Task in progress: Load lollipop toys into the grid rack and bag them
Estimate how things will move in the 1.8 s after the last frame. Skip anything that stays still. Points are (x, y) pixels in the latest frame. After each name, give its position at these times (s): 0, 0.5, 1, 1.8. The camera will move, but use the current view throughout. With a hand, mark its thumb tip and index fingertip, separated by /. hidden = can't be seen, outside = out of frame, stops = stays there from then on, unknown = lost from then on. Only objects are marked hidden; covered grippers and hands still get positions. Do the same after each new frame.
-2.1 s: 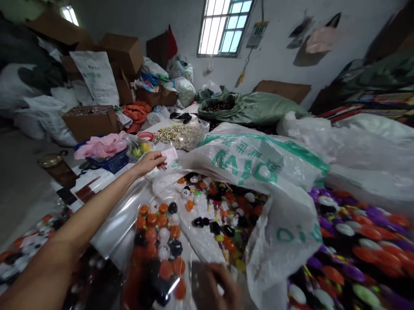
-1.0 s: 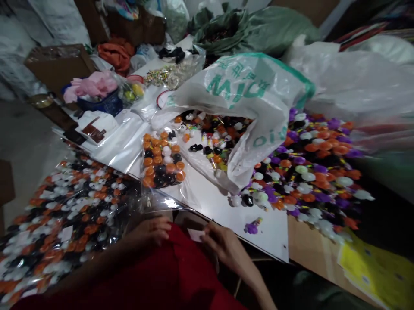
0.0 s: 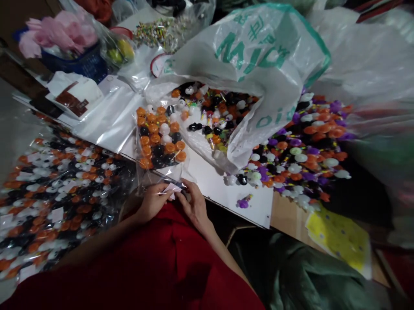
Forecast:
small pink paper label: (171, 192) (176, 188) (175, 189) (169, 184)
left hand: (175, 190)/(175, 191) (178, 192)/(178, 192) (177, 191)/(175, 194) (169, 205)/(168, 193)
right hand: (178, 192)/(178, 182) (182, 195)/(178, 187) (183, 197)/(179, 190) (174, 184)/(175, 185)

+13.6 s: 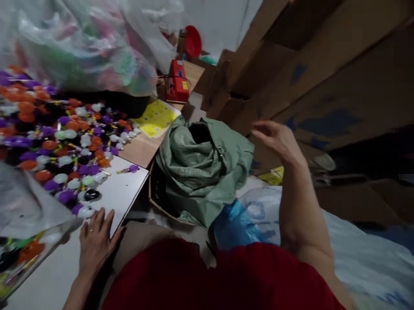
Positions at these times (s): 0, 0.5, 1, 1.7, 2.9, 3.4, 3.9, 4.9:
green woven sack: (202, 168) (215, 170) (214, 176) (219, 179) (203, 180) (197, 172) (146, 171) (146, 171)
black plastic grid rack: hidden hidden hidden hidden (191, 158) (126, 210) (10, 302) outside
left hand: (119, 224)/(114, 209) (118, 227)/(114, 212) (116, 229)/(119, 213) (178, 165)/(185, 163) (173, 199)/(175, 184) (158, 213)/(158, 194) (3, 291)/outside outside
right hand: (250, 133)/(248, 128) (199, 123)/(195, 119) (194, 157)/(190, 157) (204, 164)/(197, 159) (209, 158)/(198, 150) unknown

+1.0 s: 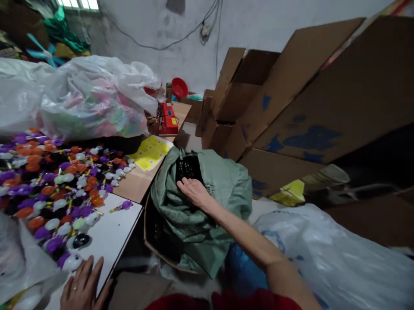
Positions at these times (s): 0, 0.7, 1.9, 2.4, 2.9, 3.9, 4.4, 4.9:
green woven sack: (201, 207) (209, 209) (197, 211) (185, 203) (137, 207) stops
black plastic grid rack: hidden hidden (171, 192) (102, 257) outside outside outside outside
left hand: (102, 286)/(107, 261) (167, 197)/(175, 194) (166, 237)/(169, 219) (147, 258)/(147, 233) outside outside unknown
right hand: (183, 187)/(179, 187) (193, 194)/(186, 189) (189, 189)/(176, 183) unknown

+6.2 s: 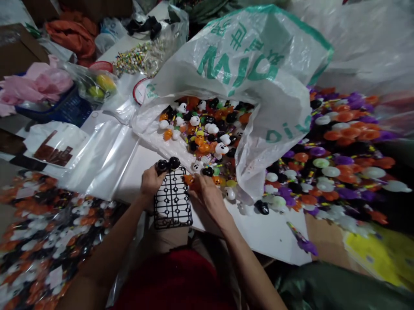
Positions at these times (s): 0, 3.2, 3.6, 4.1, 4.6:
black plastic grid rack: (172, 198) (169, 205) (166, 206) (170, 201) (171, 204)
orange pumpkin lollipop toy: (190, 180) (188, 163) (189, 167) (188, 160) (191, 163)
orange pumpkin lollipop toy: hidden (174, 186) (158, 173) (158, 177) (169, 180)
left hand: (166, 171)/(163, 170) (156, 174)/(154, 175) (156, 174)/(155, 176) (157, 171)/(156, 171) (158, 172)/(157, 170)
right hand: (191, 191)/(193, 181) (170, 187)/(167, 185) (163, 182)/(163, 180) (165, 182)/(164, 179) (170, 185)/(166, 180)

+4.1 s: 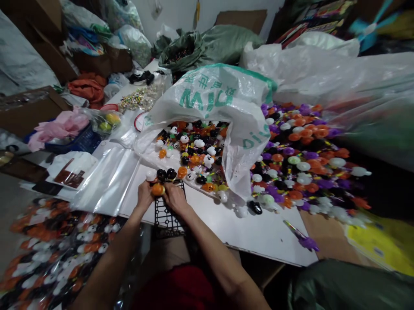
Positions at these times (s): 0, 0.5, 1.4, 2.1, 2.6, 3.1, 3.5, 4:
orange pumpkin lollipop toy: (157, 189) (167, 191) (154, 198) hidden hidden hidden hidden hidden
white ghost lollipop toy: hidden hidden hidden (198, 189) (162, 193) (163, 193) hidden hidden
orange lollipop toy with green tip: hidden hidden hidden hidden hidden hidden (190, 189) (181, 196)
left hand: (156, 184)/(156, 185) (158, 186)/(157, 184) (157, 194)/(156, 191) (159, 181)/(157, 170) (168, 196)/(165, 183) (161, 189)/(164, 187) stops
right hand: (164, 194)/(162, 191) (168, 196)/(164, 192) (156, 200)/(156, 197) (203, 182)/(197, 181) (169, 195)/(164, 191) (210, 172)/(210, 172) (172, 195)/(174, 196) (173, 197)/(169, 193)

